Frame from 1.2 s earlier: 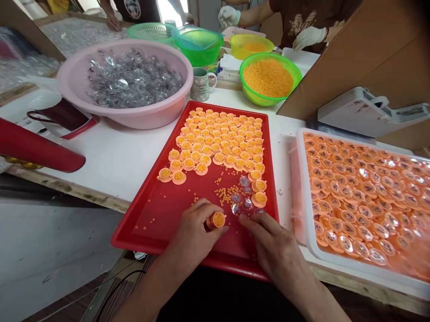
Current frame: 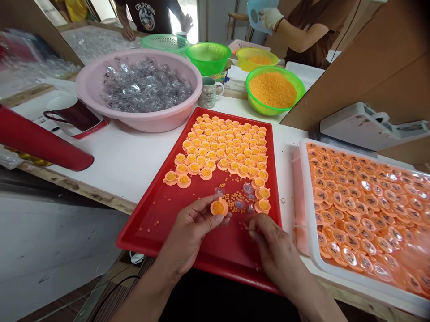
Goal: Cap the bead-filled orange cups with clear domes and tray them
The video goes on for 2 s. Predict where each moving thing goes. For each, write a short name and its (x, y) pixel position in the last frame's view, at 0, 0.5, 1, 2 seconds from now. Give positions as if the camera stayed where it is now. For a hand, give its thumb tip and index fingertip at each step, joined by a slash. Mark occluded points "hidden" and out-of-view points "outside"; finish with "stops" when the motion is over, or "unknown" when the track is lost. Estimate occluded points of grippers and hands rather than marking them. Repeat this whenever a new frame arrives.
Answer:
orange bead-filled cup: (219, 208) (222, 217) (227, 222) (230, 225)
clear plastic dome: (247, 224) (237, 223) (232, 223) (231, 231)
left hand: (225, 211)/(223, 195) (231, 212)/(229, 206) (231, 212)/(235, 208) (236, 232)/(236, 215)
right hand: (254, 228)/(251, 238) (240, 219)/(237, 219) (241, 226)/(237, 222) (238, 234)/(239, 239)

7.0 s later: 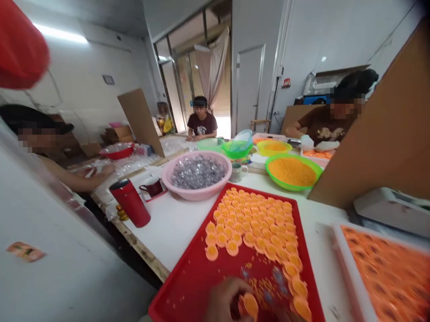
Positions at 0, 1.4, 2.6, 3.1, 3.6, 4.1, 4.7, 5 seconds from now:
orange bead-filled cup: (249, 306) outside outside outside outside outside outside outside
left hand: (248, 318)/(254, 299) outside/(275, 321) outside/(280, 304) outside/(286, 320) outside outside/(282, 316) outside/(285, 318) outside
right hand: (259, 299)/(246, 272) outside outside outside/(283, 321) outside outside outside/(289, 321) outside

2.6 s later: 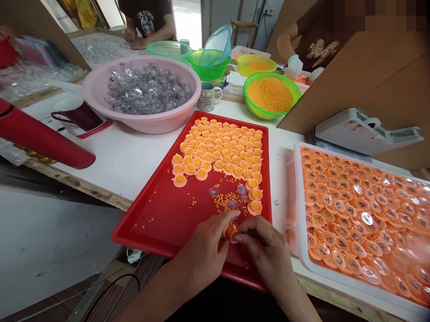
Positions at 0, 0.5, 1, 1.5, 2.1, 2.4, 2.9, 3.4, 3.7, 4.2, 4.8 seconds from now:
orange bead-filled cup: (231, 232) (237, 234) (238, 238) (238, 233) (240, 238) (239, 238) (240, 236) (238, 233) (238, 236) (238, 234) (237, 226)
clear plastic dome: (234, 237) (238, 241) (238, 244) (238, 240) (240, 244) (238, 244) (240, 243) (240, 240) (240, 242) (238, 240) (239, 231)
left hand: (227, 240)/(240, 213) (233, 239)/(246, 225) (234, 242)/(249, 229) (235, 240)/(242, 224) (238, 242)/(245, 226) (239, 241)/(246, 230) (242, 243)/(247, 226) (241, 243)/(243, 228) (243, 245)/(248, 231) (236, 238)/(243, 225) (234, 224)/(235, 210)
right hand: (238, 232)/(239, 237) (245, 237)/(242, 225) (245, 239)/(244, 231) (243, 240)/(245, 230) (252, 243)/(249, 229) (247, 245)/(245, 234) (245, 242)/(248, 230) (251, 240)/(247, 236) (248, 241)/(246, 241) (250, 241)/(246, 225) (246, 234)/(245, 226)

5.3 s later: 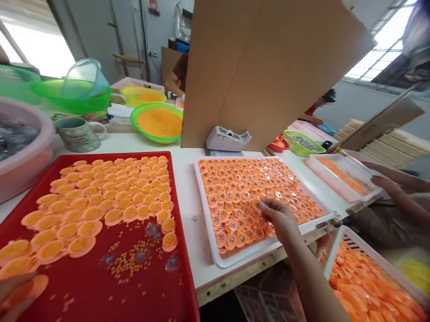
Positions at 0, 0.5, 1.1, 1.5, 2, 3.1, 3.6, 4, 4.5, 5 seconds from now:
orange bead-filled cup: hidden hidden (88, 317) (94, 315) (106, 309) (52, 321) (99, 308) (120, 302) (135, 300) (128, 307)
clear plastic dome: (140, 257) (140, 257) (140, 260) (139, 293) (136, 304) outside outside (132, 308) (134, 306) outside
right hand: (257, 200)/(259, 204) (252, 193)/(254, 196) (147, 266)/(138, 281) (144, 294)/(133, 315) (128, 301)/(139, 295) outside outside (131, 306)/(135, 300) (131, 302)/(136, 300) (134, 307)/(125, 321)

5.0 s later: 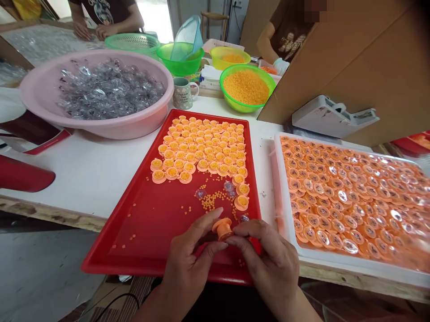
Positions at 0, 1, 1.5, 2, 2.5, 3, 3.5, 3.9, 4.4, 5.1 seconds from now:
orange bead-filled cup: (223, 229) (246, 223) (385, 211) hidden hidden hidden hidden hidden hidden hidden
orange bead-filled cup: (185, 176) (185, 176) (191, 194) (198, 214) (180, 221) (194, 227) (213, 231) (218, 231) (221, 234) (223, 234)
clear plastic dome: (225, 236) (248, 230) (386, 209) hidden hidden hidden hidden hidden hidden hidden
clear plastic dome: (200, 193) (200, 193) (200, 193) (200, 193) (197, 198) (220, 212) (230, 228) (228, 228) (222, 236) (224, 237)
left hand: (222, 238)/(226, 216) (202, 204)/(205, 194) unknown
right hand: (236, 233)/(235, 238) (255, 230)/(253, 221) (395, 202)/(392, 212) unknown

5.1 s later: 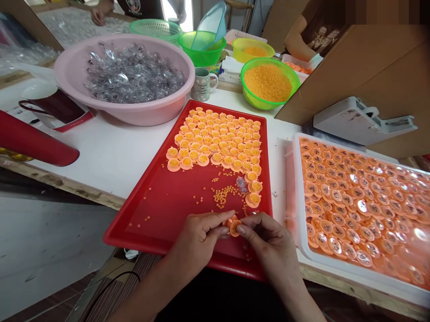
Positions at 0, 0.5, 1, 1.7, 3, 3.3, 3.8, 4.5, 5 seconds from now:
orange bead-filled cup: (253, 199) (253, 199) (253, 199) (253, 199) (255, 196) (235, 200) (214, 212) (217, 217) (225, 221)
clear plastic dome: (236, 229) (232, 230) (227, 231) (228, 230) hidden hidden hidden hidden hidden
clear plastic dome: (254, 215) (254, 215) (254, 215) (254, 215) (254, 215) (252, 214) (237, 227) (241, 223) (243, 220)
left hand: (227, 227)/(239, 212) (232, 230)/(237, 215) (232, 228)/(233, 218) (232, 226)/(233, 220) (254, 200)/(258, 199) (237, 202)/(240, 197) (219, 216)/(219, 204) (222, 223)/(223, 209) (232, 228)/(230, 215)
right hand: (238, 224)/(239, 229) (236, 229)/(238, 231) (239, 231)/(234, 236) (239, 234)/(236, 225) (352, 201)/(349, 195) (262, 219)/(259, 228) (246, 225)/(235, 225) (245, 231)/(236, 240) (252, 217)/(249, 213)

